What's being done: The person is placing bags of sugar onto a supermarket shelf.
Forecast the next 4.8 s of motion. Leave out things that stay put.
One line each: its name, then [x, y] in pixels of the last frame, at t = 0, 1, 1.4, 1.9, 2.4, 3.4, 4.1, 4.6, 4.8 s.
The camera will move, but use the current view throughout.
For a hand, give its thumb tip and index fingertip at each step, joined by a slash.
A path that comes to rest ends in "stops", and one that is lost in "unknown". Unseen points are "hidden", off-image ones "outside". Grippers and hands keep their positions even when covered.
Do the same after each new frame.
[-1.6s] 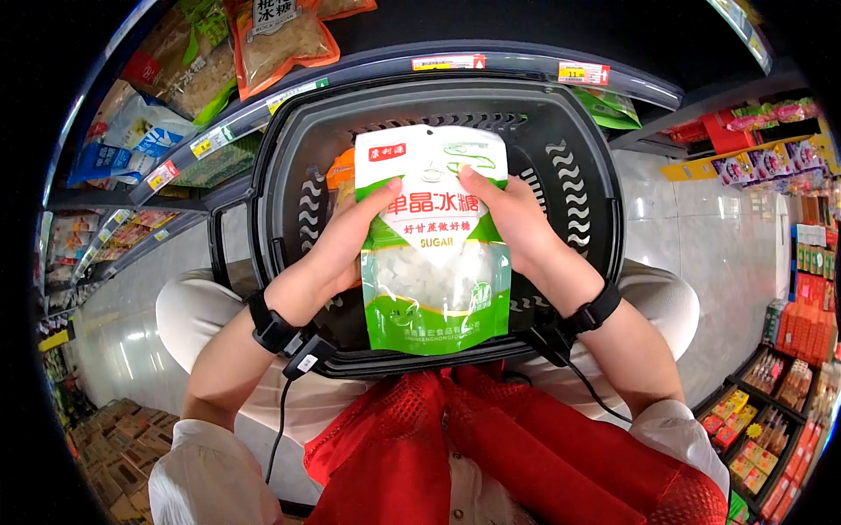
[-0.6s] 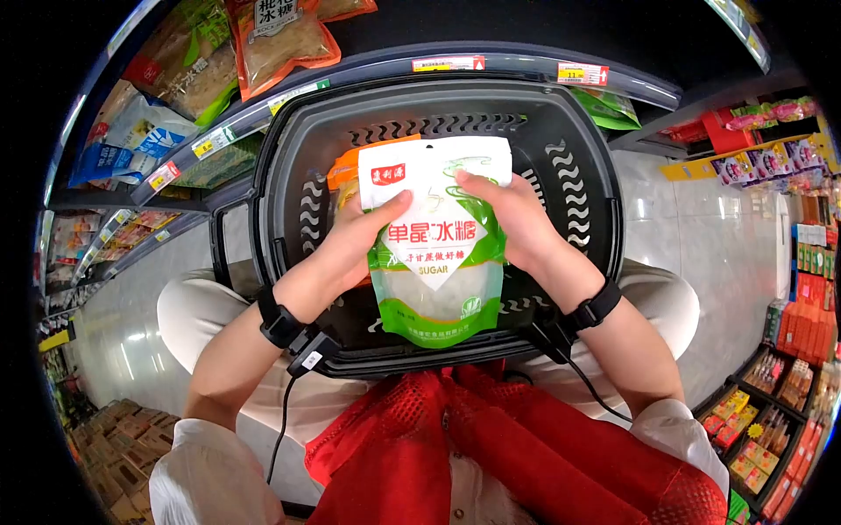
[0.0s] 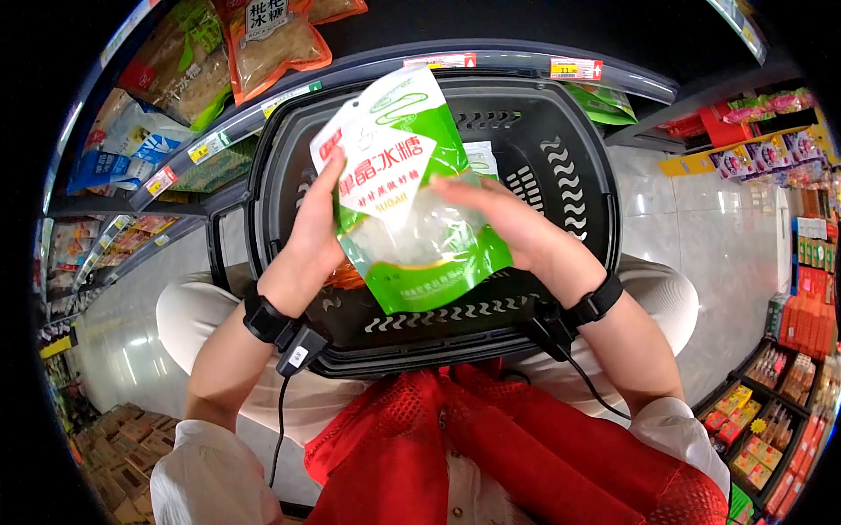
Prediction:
green and white sugar bag: [405, 193] [414, 169] [455, 197] [471, 222] [473, 213] [433, 161] [454, 184] [466, 195] [489, 190]
left hand: [346, 146]/[381, 144] [403, 192]/[402, 166] [449, 248]/[446, 219] [442, 253]/[450, 248] [438, 240]/[442, 240] [429, 216]/[412, 170] [413, 206]/[418, 193] [407, 193]/[414, 183] [377, 172]/[387, 158]
right hand: [439, 172]/[425, 184] [432, 215]/[431, 184] [470, 231]/[466, 213] [492, 235]/[491, 237] [508, 216]/[514, 221] [509, 192]/[509, 195] [510, 161]/[482, 164] [498, 176]/[492, 166] [511, 166]/[507, 163]

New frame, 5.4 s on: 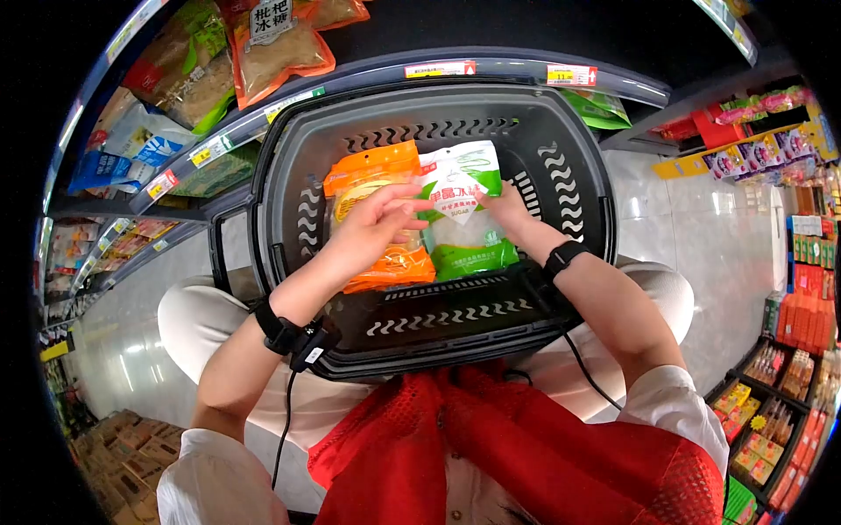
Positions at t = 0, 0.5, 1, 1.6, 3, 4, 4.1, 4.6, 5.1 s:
green and white sugar bag: [464, 210] [460, 211] [467, 205] [421, 222] stops
black shopping basket: [434, 228] [434, 228] [434, 228] [434, 228] [418, 231] [399, 234] [390, 235] [397, 225] [393, 235]
left hand: [409, 201]/[424, 187] [411, 204]/[425, 193] [384, 171]/[403, 162] [374, 174]/[394, 162] [266, 186]/[248, 164] [241, 213]/[219, 174] [229, 214]/[211, 164] [261, 238]/[251, 179] [262, 247]/[247, 187]
right hand: [474, 190]/[475, 182] [471, 198]/[488, 184] [420, 202]/[426, 172] [426, 187]/[431, 161] [576, 153]/[595, 147] [544, 167]/[569, 148] [533, 163]/[562, 144] [528, 144]/[552, 114] [518, 131]/[554, 108]

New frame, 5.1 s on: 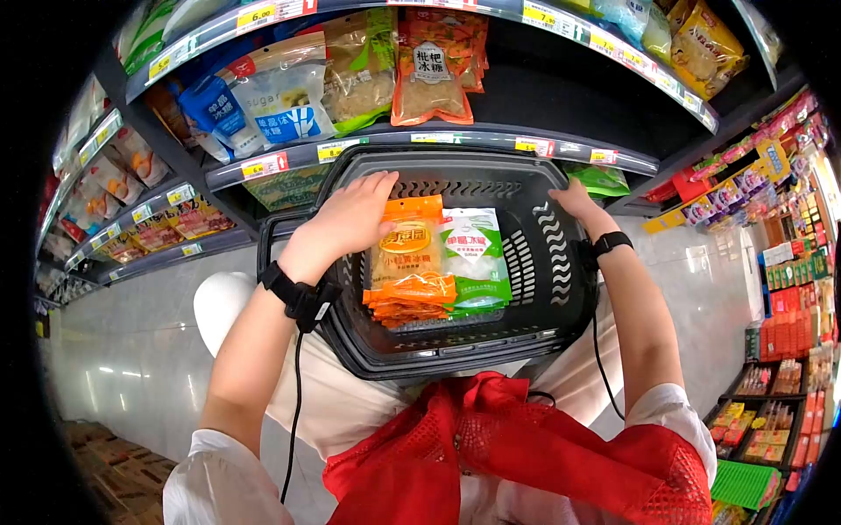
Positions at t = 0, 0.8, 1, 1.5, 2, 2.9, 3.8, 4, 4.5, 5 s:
black shopping basket: [449, 262] [431, 256] [432, 251] [451, 263] stops
orange loquat rock sugar bag: [431, 76] [432, 70] [434, 70] [491, 132] [474, 194] [464, 204] [470, 169] [463, 192] [475, 191] [497, 189]
left hand: [387, 220]/[392, 170] [364, 192]/[366, 142] [371, 186]/[377, 139] [459, 179]/[458, 166] [431, 188]/[450, 205] [452, 223]/[451, 223] [447, 191]/[441, 182] [450, 203]/[446, 188] [456, 195]/[457, 189] [399, 157]/[400, 149]
right hand: [546, 190]/[566, 178] [438, 77]/[442, 84] [438, 80]/[439, 87] [504, 150]/[502, 141] [521, 186]/[491, 200] [488, 214]/[474, 216] [491, 209]/[489, 186] [483, 219]/[472, 203] [488, 202]/[478, 192] [511, 189]/[501, 184]

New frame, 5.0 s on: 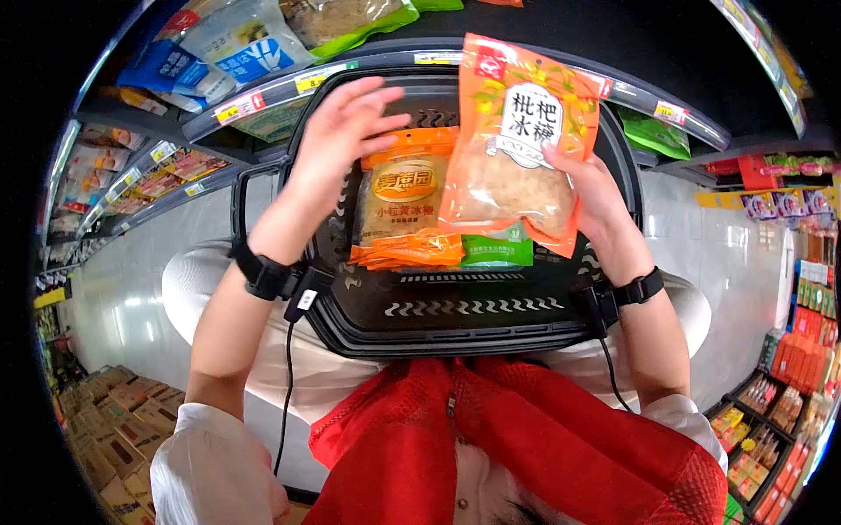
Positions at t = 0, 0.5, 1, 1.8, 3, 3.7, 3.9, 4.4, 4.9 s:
orange loquat rock sugar bag: [524, 144] [419, 193] [414, 193] [409, 196] [404, 193] [409, 191] [409, 190] [398, 190] [398, 190]
left hand: [376, 94]/[384, 79] [364, 163]/[370, 136] [400, 233]/[397, 154] [408, 240]/[394, 186] [363, 189]/[363, 156] [367, 192]/[358, 171] [366, 187]/[357, 165] [453, 76]/[464, 42] outside
right hand: [546, 145]/[534, 133] [417, 175]/[412, 176] [412, 182]/[456, 147] unknown

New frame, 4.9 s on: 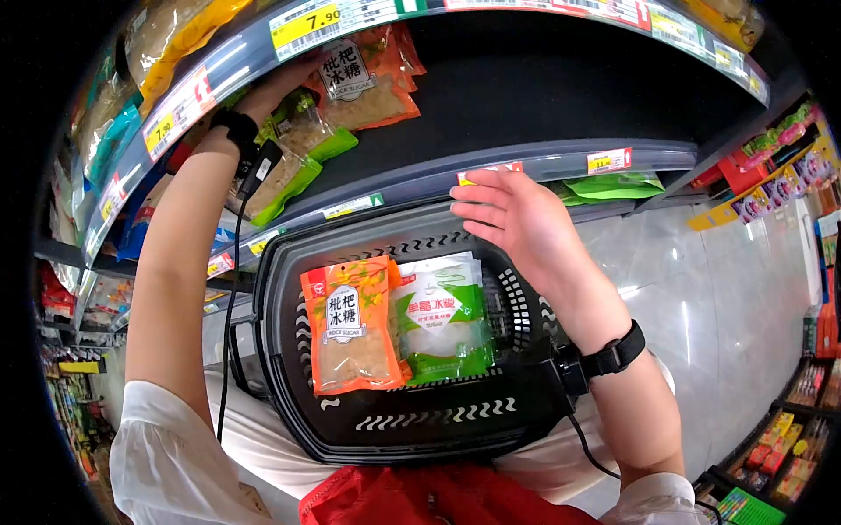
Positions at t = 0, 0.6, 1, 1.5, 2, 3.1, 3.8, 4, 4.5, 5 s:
orange loquat rock sugar bag: [357, 76] [405, 189] [381, 323] [392, 327] [375, 326] [373, 334] [377, 353] [381, 360] [373, 334] [368, 323]
left hand: [330, 49]/[322, 35] [312, 172]/[308, 159] [347, 336]/[378, 328] [348, 322]/[372, 323] [340, 333]/[360, 326] [342, 334]/[354, 314] [337, 322]/[358, 312] [343, 325]/[362, 315] [350, 357]/[361, 327] [316, 314]/[341, 307]
right hand: [506, 166]/[471, 174] [441, 258]/[485, 168] [402, 331]/[401, 329] [410, 317]/[412, 332] [389, 331]/[399, 326] [384, 338]/[382, 313] [386, 322]/[384, 312] [397, 307]/[390, 308] [376, 330]/[373, 306] [380, 327]/[380, 302]

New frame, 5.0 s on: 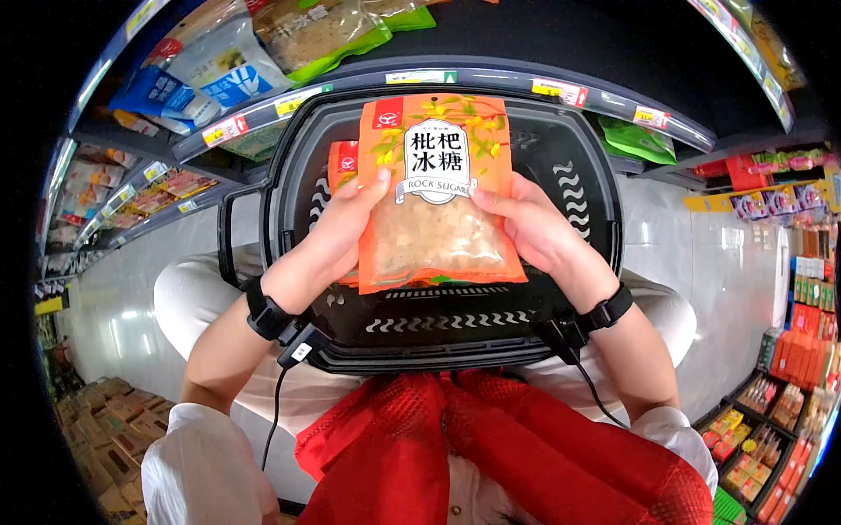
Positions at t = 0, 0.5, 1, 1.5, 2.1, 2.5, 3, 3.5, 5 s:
orange loquat rock sugar bag: [436, 190] [388, 208] [380, 215] stops
orange loquat rock sugar bag: outside outside outside outside outside outside outside outside [513, 93]
left hand: [387, 165]/[411, 165] [361, 210]/[332, 154] [347, 259]/[369, 171] [367, 276]/[363, 178] [365, 273]/[366, 174] [359, 252]/[365, 169] [454, 90]/[456, 46] outside [501, 53]/[505, 53]
right hand: [473, 186]/[462, 166] [410, 196]/[407, 189] [380, 195]/[421, 151] [376, 201]/[376, 164] [375, 194]/[378, 160] [452, 205]/[453, 171] [509, 186]/[503, 170] [566, 190]/[557, 179] [582, 108]/[555, 108]

